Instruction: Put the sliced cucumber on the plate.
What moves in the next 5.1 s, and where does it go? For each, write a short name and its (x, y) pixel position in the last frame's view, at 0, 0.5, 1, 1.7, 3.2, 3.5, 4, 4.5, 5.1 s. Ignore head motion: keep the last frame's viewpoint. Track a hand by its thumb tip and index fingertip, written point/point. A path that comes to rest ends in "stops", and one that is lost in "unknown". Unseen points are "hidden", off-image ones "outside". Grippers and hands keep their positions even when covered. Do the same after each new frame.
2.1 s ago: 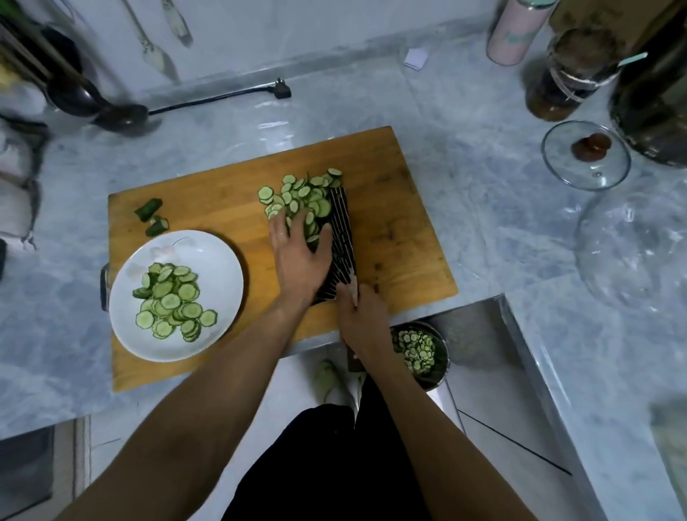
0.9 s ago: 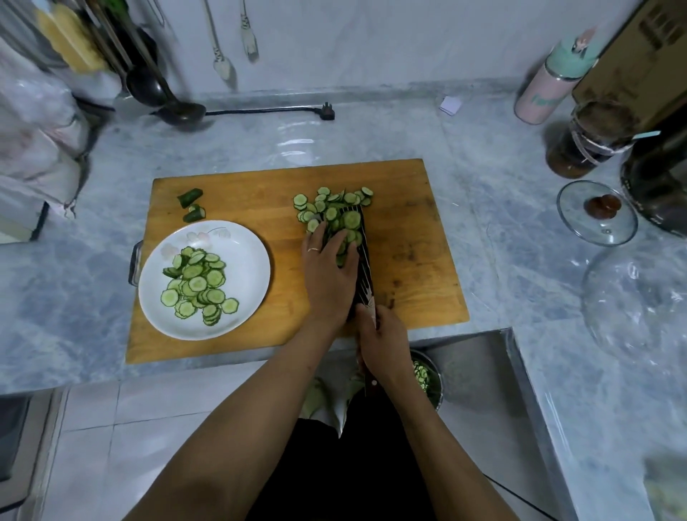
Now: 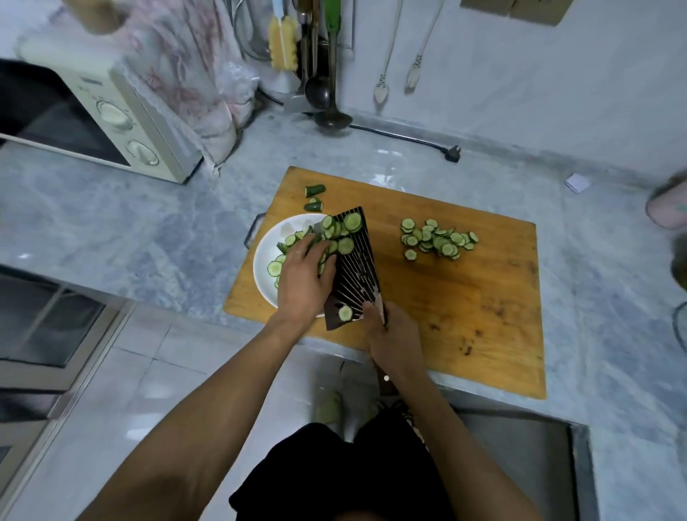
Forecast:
cleaver with black striped blade: (355, 271) (366, 267) (361, 256) (365, 245) (509, 254) (482, 243) (456, 246) (461, 255) (399, 256)
bunch of cucumber slices: (336, 234) (336, 243) (305, 277) (305, 277) hidden hidden hidden hidden hidden
pile of cucumber slices: (436, 240) (436, 240) (436, 240) (436, 240) (444, 238) (449, 234) (436, 225) (439, 226) (371, 225)
left hand: (331, 258)/(328, 244) (353, 239)/(357, 217) (339, 248)/(339, 226) (313, 281)/(320, 274) (429, 223)/(408, 212) (434, 216)/(410, 212) (454, 224)/(425, 213) (454, 225)/(436, 216) (393, 220)/(363, 208)
right hand: (368, 303)/(375, 328) (381, 295)/(393, 318) (378, 283)/(388, 305) (381, 269)/(386, 293) (520, 276)/(507, 297) (495, 261)/(492, 278) (461, 261)/(460, 279) (464, 269)/(468, 289) (405, 265)/(418, 284)

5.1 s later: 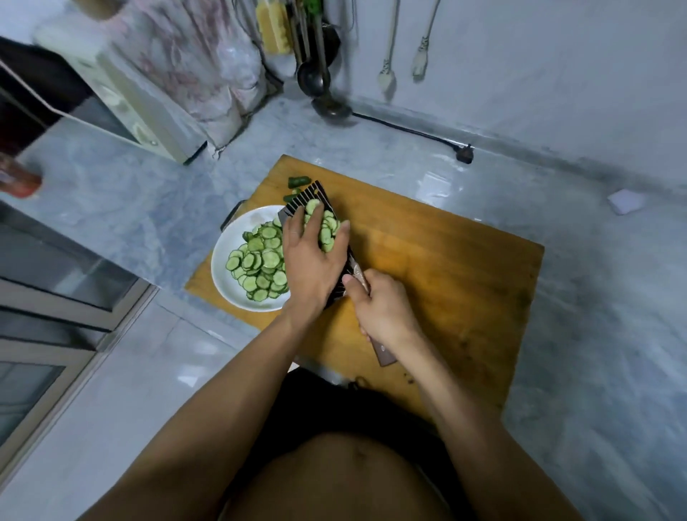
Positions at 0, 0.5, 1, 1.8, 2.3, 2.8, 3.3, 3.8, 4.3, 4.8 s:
cleaver with black striped blade: (341, 263) (316, 248) (321, 247) (331, 247) (338, 245) (332, 245) (360, 238) (491, 282) (489, 298) (490, 293)
white plate: (261, 259) (261, 259) (261, 259) (261, 259) (261, 259) (267, 259) (283, 256) (390, 210) (451, 214) (515, 188)
pile of cucumber slices: (321, 226) (286, 227) (273, 246) (269, 252) (281, 261) (267, 262) (284, 259) (388, 214) (450, 218) (512, 192)
left hand: (342, 223)/(320, 207) (306, 225)/(294, 209) (277, 246)/(276, 232) (281, 270)/(285, 250) (275, 244)/(275, 231) (229, 276)/(216, 252) (248, 285)/(246, 270) (356, 236)/(355, 217) (414, 230)/(415, 217) (474, 201)/(478, 190)
right hand: (346, 274)/(357, 297) (322, 266)/(331, 289) (337, 270)/(344, 294) (351, 271)/(355, 293) (354, 269)/(356, 292) (347, 270)/(353, 301) (373, 265)/(368, 293) (505, 309)/(483, 336) (489, 332)/(497, 350) (575, 247)/(558, 259)

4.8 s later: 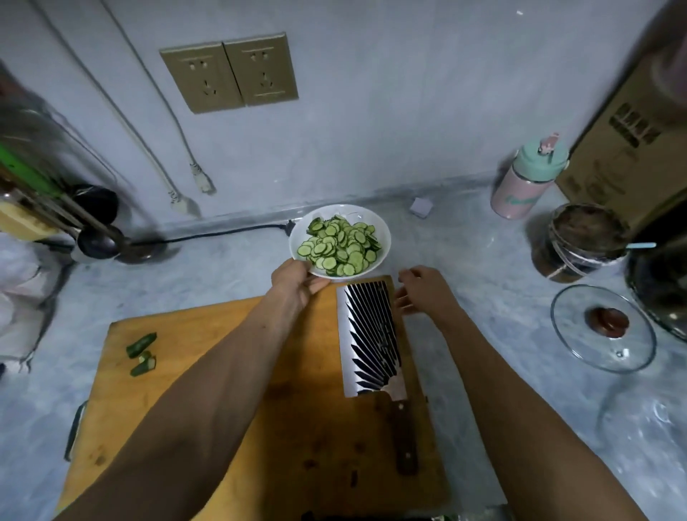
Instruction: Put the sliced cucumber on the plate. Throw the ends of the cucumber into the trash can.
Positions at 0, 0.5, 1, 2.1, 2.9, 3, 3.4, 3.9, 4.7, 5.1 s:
cleaver with black striped blade: (371, 346) (371, 346) (371, 346) (371, 346) (371, 346) (371, 346) (371, 346) (371, 346) (370, 348) (395, 338)
dark green cucumber ends: (142, 353) (142, 353) (142, 353) (76, 428) (89, 421) (107, 429) (102, 451) (113, 454) (264, 423) (260, 419)
small cucumber tip: hidden hidden hidden (131, 368) (135, 396) (136, 399) (116, 409) (135, 424) hidden hidden
left hand: (314, 273)/(313, 261) (309, 268)/(306, 266) (149, 391)/(159, 378) (71, 426)/(63, 423) (92, 421)/(93, 401) (97, 425)/(100, 398) (106, 406)/(127, 413) (131, 415)/(140, 419) (276, 399)/(280, 407) (265, 400)/(273, 402)
right hand: (403, 272)/(400, 285) (394, 282)/(393, 291) (272, 356)/(271, 368) (137, 369)/(130, 354) (147, 399)/(149, 397) (130, 402)/(136, 396) (114, 413)/(114, 407) (143, 414)/(138, 412) (382, 421)/(391, 422) (420, 413)/(427, 407)

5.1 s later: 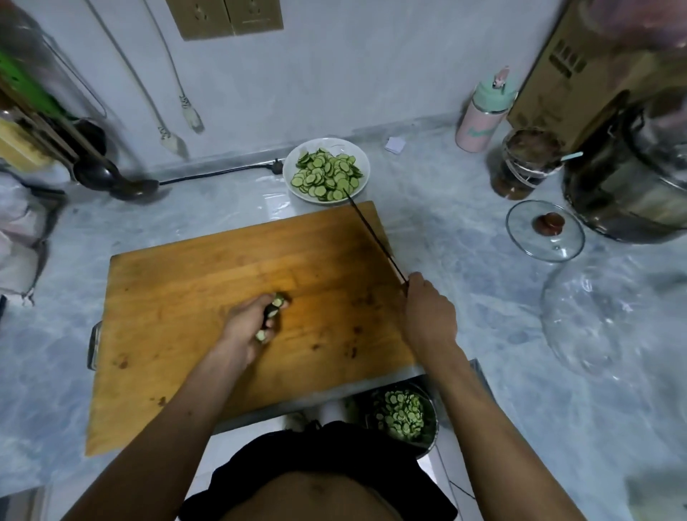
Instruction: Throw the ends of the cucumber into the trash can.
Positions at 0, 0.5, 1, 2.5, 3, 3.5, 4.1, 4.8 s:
cleaver with black striped blade: (381, 245) (292, 280) (336, 252) (215, 338) (89, 394) (103, 381) (128, 308) (191, 292)
dark green cucumber ends: (270, 314) (219, 328) (206, 312) (143, 364) (70, 418) (91, 387) (99, 359) (140, 340)
left hand: (274, 297)/(281, 299) (222, 312)/(228, 311) (204, 297)/(210, 301) (139, 350)/(151, 356) (68, 407)/(67, 416) (92, 375)/(87, 387) (94, 351)/(102, 353) (134, 329)/(141, 333)
right hand: (406, 290)/(411, 288) (306, 328)/(312, 324) (337, 307)/(344, 303) (203, 397)/(217, 420) (106, 423)/(117, 469) (126, 419)/(134, 459) (136, 337)/(140, 377) (195, 323)/(187, 364)

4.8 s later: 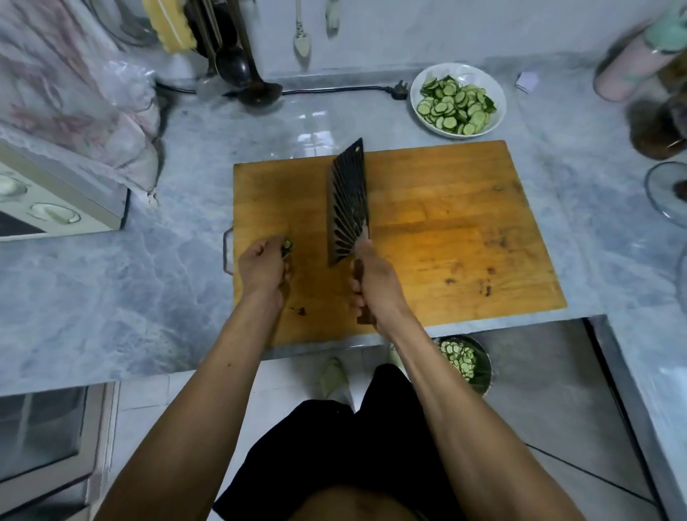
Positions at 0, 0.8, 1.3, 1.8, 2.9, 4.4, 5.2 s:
cleaver with black striped blade: (349, 206) (424, 188) (401, 246) (442, 220) (500, 236) (442, 291) (566, 439)
dark green cucumber ends: (286, 249) (314, 254) (324, 275) (389, 271) (399, 270) (423, 281) (548, 427)
left hand: (281, 238)/(288, 242) (317, 242)/(324, 246) (330, 267)/(330, 263) (401, 262)/(385, 245) (365, 278)/(344, 265) (429, 275)/(424, 261) (548, 417)/(548, 404)
right hand: (362, 236)/(355, 275) (450, 230)/(461, 242) (446, 284)/(453, 289) (468, 262)/(476, 264) (526, 266)/(522, 301) (457, 342)/(450, 356) (572, 483)/(568, 508)

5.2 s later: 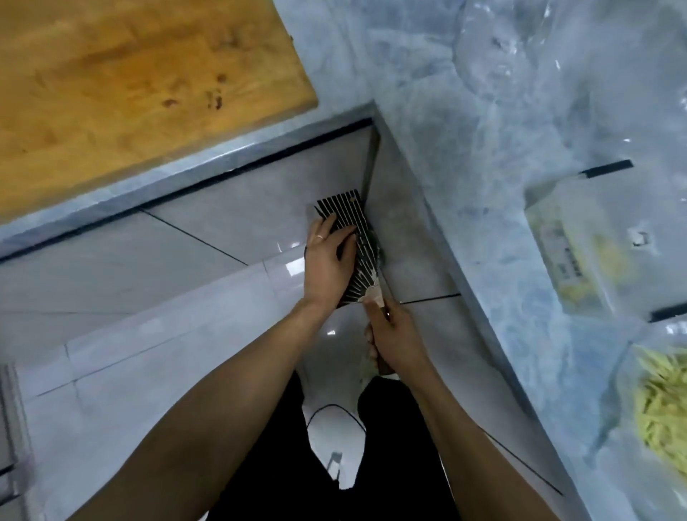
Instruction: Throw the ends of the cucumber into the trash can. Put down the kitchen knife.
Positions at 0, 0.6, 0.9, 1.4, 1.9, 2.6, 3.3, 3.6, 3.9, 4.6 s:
cleaver with black striped blade: (356, 252) (350, 260) (357, 260) (354, 253) (355, 252) (347, 256) (263, 311) (152, 264) (128, 131) outside
left hand: (350, 241)/(352, 229) (349, 246)/(350, 239) (355, 245)/(359, 238) (332, 249)/(340, 232) (337, 260)/(347, 249) (327, 248)/(335, 247) (204, 311)/(213, 301) (71, 320)/(83, 308) (20, 230)/(45, 224) (69, 74)/(85, 66)
right hand: (367, 294)/(367, 319) (354, 281)/(350, 290) (360, 280)/(358, 291) (365, 270)/(365, 284) (366, 271)/(366, 285) (357, 276)/(359, 287) (289, 364)/(291, 393) (195, 343)/(208, 373) (185, 204)/(191, 247) (216, 33)/(222, 40)

